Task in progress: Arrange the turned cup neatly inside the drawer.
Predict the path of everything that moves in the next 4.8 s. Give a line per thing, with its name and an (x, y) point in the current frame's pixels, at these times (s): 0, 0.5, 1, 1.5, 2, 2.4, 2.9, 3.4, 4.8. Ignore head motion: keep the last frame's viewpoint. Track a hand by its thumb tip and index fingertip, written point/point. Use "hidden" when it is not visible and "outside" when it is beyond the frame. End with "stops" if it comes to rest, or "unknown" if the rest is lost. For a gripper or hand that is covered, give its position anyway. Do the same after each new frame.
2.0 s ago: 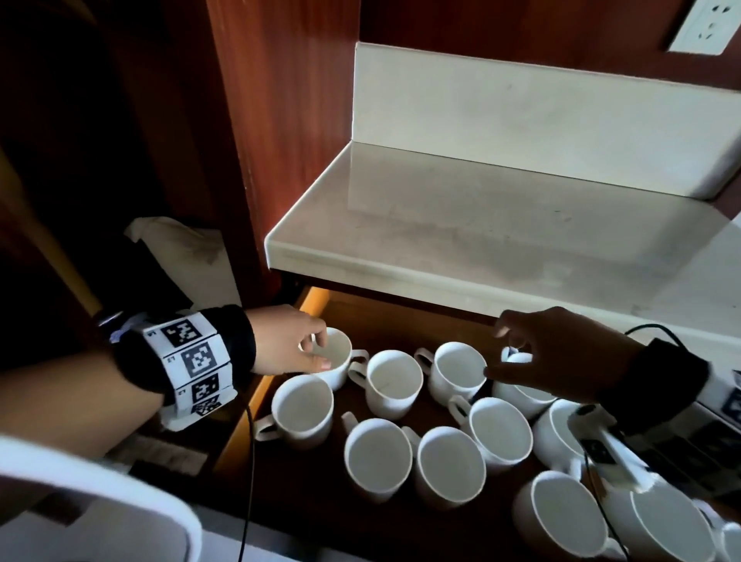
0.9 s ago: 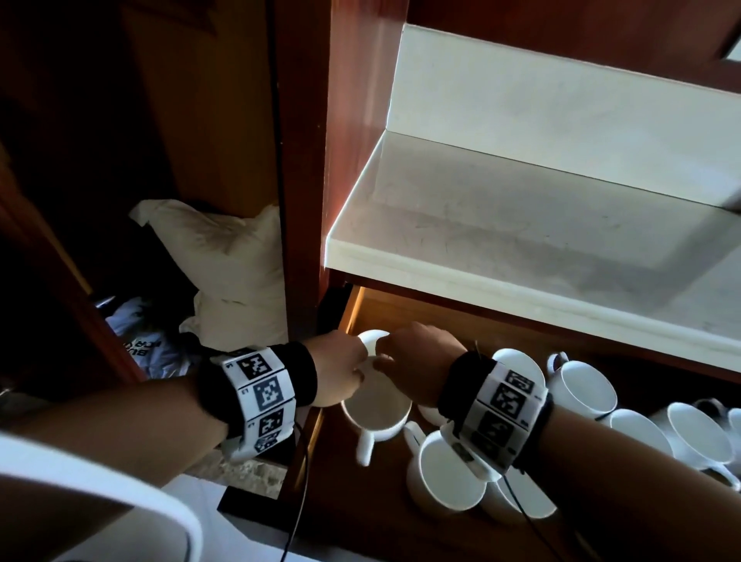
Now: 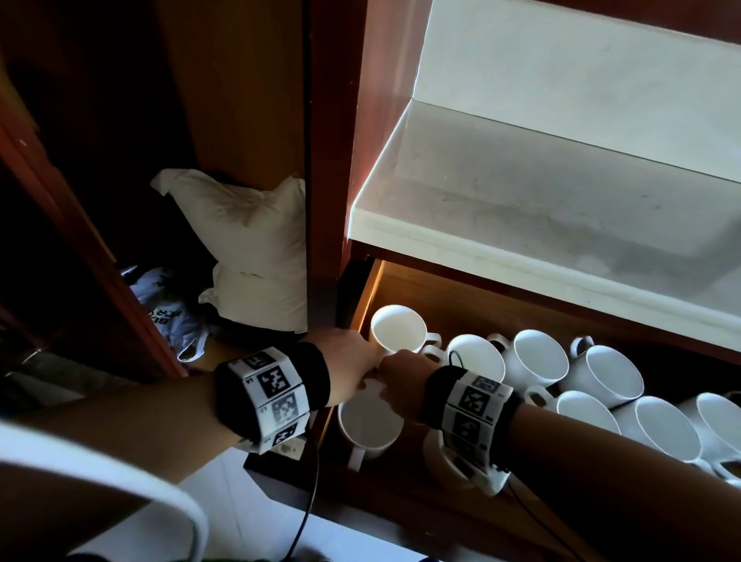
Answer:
white mug: (446, 463) (446, 463) (463, 445) (478, 432) (475, 409) (438, 437) (433, 436) (434, 445) (434, 445)
white mug: (531, 470) (531, 470) (531, 470) (531, 470) (531, 470) (531, 470) (531, 470) (540, 460) (555, 434)
left hand: (370, 374)/(361, 381) (369, 369)/(356, 369) (418, 371)/(386, 367) (493, 410)/(437, 397) (467, 337)/(411, 362) (426, 348)/(375, 361) (428, 371)/(384, 377) (500, 393)/(440, 382) (545, 342)/(496, 364)
right hand: (382, 385)/(375, 372) (375, 385)/(375, 370) (476, 429)/(485, 404) (472, 379)/(471, 379) (473, 372)/(470, 371) (434, 407)/(431, 402) (422, 407)/(433, 395) (550, 449)/(577, 439) (538, 396)/(530, 388)

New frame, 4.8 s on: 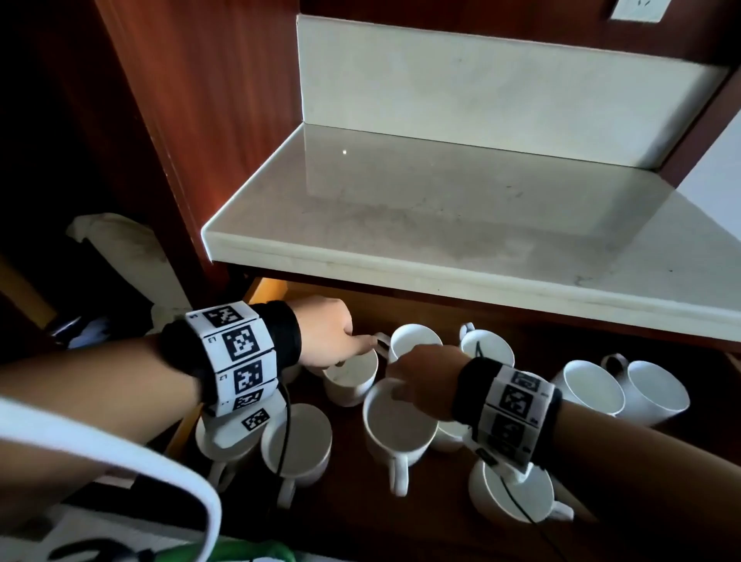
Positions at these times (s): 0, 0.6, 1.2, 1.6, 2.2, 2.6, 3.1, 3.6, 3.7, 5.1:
white mug: (399, 422) (367, 456) (365, 463) stops
white mug: (449, 433) (449, 433) (447, 412) (469, 388) (446, 432) (433, 454) (435, 463) stops
white mug: (512, 492) (512, 492) (512, 492) (512, 492) (512, 492) (512, 492) (512, 484) (512, 423) (519, 416) (489, 456)
left hand: (381, 334)/(336, 361) (338, 359)/(293, 374) (387, 370)/(335, 379) (445, 352)/(409, 378) (432, 330)/(377, 371) (418, 342)/(362, 369) (459, 361)/(400, 391) (527, 388)/(459, 410) (528, 398)/(487, 423) (469, 424)/(459, 425)
right hand: (391, 387)/(393, 381) (363, 423)/(373, 419) (471, 402)/(474, 388) (457, 338)/(462, 337) (437, 401)/(445, 394) (426, 424)/(437, 415) (504, 465)/(502, 441) (537, 402)/(548, 401) (550, 401)/(566, 405) (541, 395)/(550, 386)

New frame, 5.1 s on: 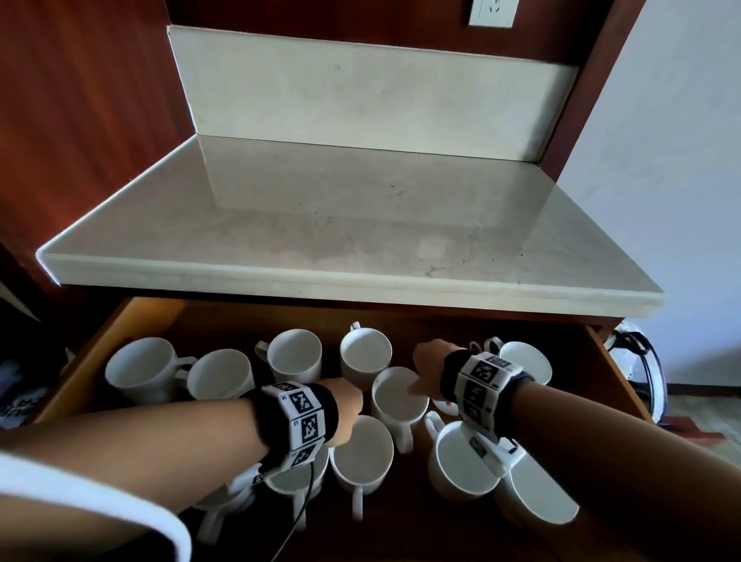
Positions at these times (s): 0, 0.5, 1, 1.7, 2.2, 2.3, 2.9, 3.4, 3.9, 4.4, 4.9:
white mug: (399, 399) (432, 363) (549, 374) (565, 383) (554, 393) (537, 402) (490, 445) (489, 452) stops
white mug: (463, 461) (463, 461) (463, 462) (469, 464) (436, 462) (429, 462) (417, 456) (419, 456) (423, 458) stops
white mug: (540, 490) (540, 490) (540, 490) (540, 490) (540, 490) (540, 490) (540, 490) (540, 490) (540, 490) (571, 484) (576, 401)
left hand: (340, 423)/(332, 425) (386, 402)/(349, 402) (463, 473)/(478, 427) (475, 432)/(461, 423) (432, 428)/(431, 425) (420, 428)/(420, 426) (405, 427)/(395, 418) (419, 421)/(416, 419) (437, 426)/(440, 423) (539, 415)/(513, 401) (564, 385)/(547, 411)
right hand: (411, 385)/(424, 376) (447, 344)/(454, 353) (548, 354)/(556, 373) (562, 359)/(564, 376) (553, 368)/(564, 391) (543, 378)/(550, 398) (498, 418)/(507, 427) (504, 425)/(501, 417) (511, 427)/(527, 423) (581, 446)/(569, 438) (602, 392)/(610, 397)

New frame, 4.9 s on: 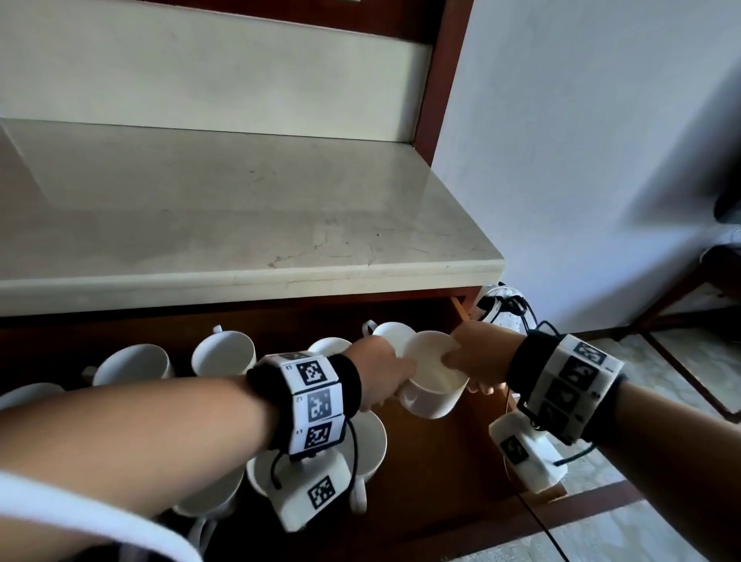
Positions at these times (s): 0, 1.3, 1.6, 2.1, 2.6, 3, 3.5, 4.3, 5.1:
white mug: (432, 373) (419, 450) stops
white mug: (132, 366) (132, 366) (132, 366) (132, 366) (132, 366) (132, 366) (132, 366) (125, 384) (188, 358)
white mug: (223, 355) (223, 355) (223, 355) (223, 355) (223, 355) (223, 355) (200, 367) (233, 376) (169, 362)
white mug: (329, 346) (329, 346) (329, 346) (336, 366) (340, 365) (330, 360) stops
white mug: (393, 337) (389, 351) (418, 361) (408, 373) (408, 375) hidden hidden (407, 368) (407, 368)
left hand: (412, 360)/(398, 390) (324, 365)/(292, 385) (317, 356)/(282, 378) (312, 356)/(304, 356) (325, 344)/(324, 346) (218, 338)/(183, 354) (188, 344)/(174, 332) (141, 360)/(132, 351) (167, 358)/(167, 363)
right hand: (450, 360)/(461, 363) (400, 357)/(411, 346) (408, 338)/(410, 329) (402, 352)/(388, 348) (410, 356)/(401, 349) (305, 357)/(317, 349) (240, 341)/(248, 332) (275, 352)/(284, 342) (208, 340)/(222, 333)

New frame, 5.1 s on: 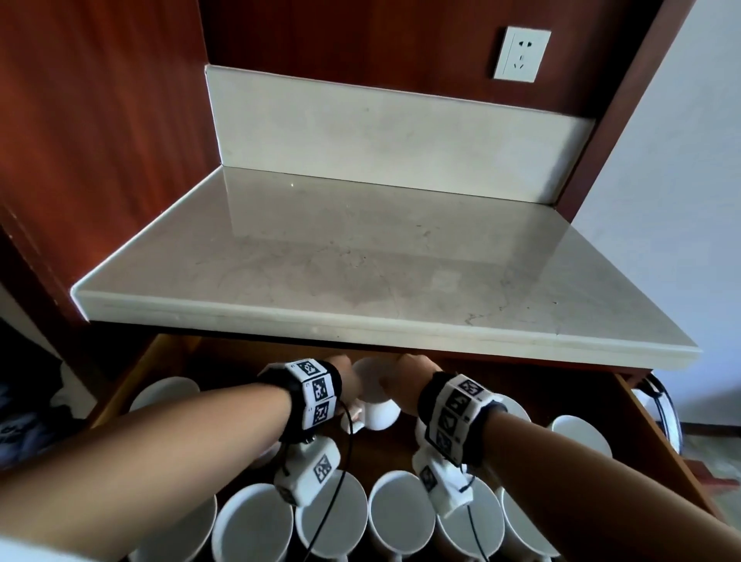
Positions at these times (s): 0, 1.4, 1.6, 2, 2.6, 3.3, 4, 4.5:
white mug: (164, 395) hidden hidden (175, 428) (230, 412) (275, 415) (251, 432) (272, 424)
white mug: (265, 454) (309, 395) (313, 401) (331, 411) stops
white mug: (376, 393) hidden (363, 434) stops
left hand: (354, 388)/(346, 392) (290, 390)/(282, 400) (294, 379)/(268, 404) (217, 394)/(182, 392) (224, 377)/(223, 374) (256, 390)/(260, 384) (253, 411)/(249, 397) (279, 397)/(277, 392)
right hand: (390, 379)/(394, 372) (332, 391)/(340, 409) (341, 384)/(343, 378) (360, 386)/(360, 385) (360, 387)/(363, 379) (357, 395)/(367, 394) (352, 402)/(361, 395) (358, 394)/(357, 379)

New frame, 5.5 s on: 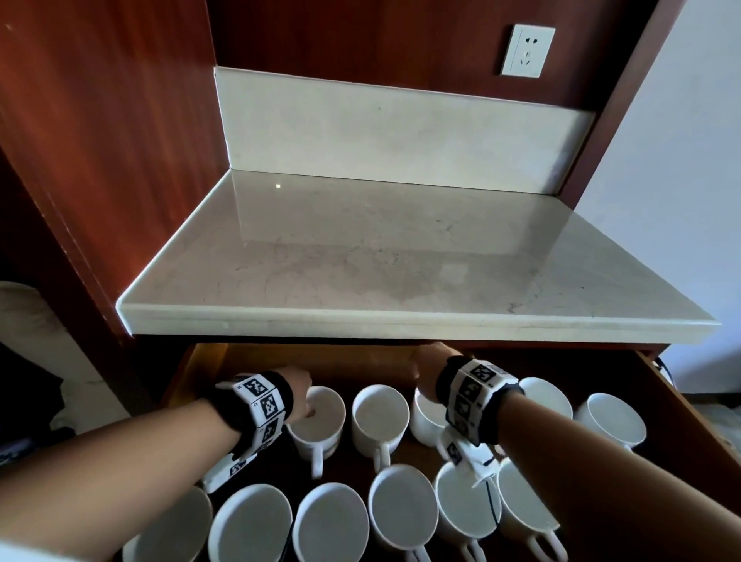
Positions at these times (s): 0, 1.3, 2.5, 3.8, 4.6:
white mug: (527, 501) (527, 501) (527, 501) (515, 485) hidden
white mug: (316, 419) (295, 413) stops
left hand: (312, 405)/(298, 394) (435, 383)/(420, 382) (487, 385)/(476, 382) (561, 468)/(547, 457) unknown
right hand: (422, 377)/(416, 374) (484, 379)/(487, 375) (593, 381)/(581, 377) (656, 495)/(671, 485) unknown

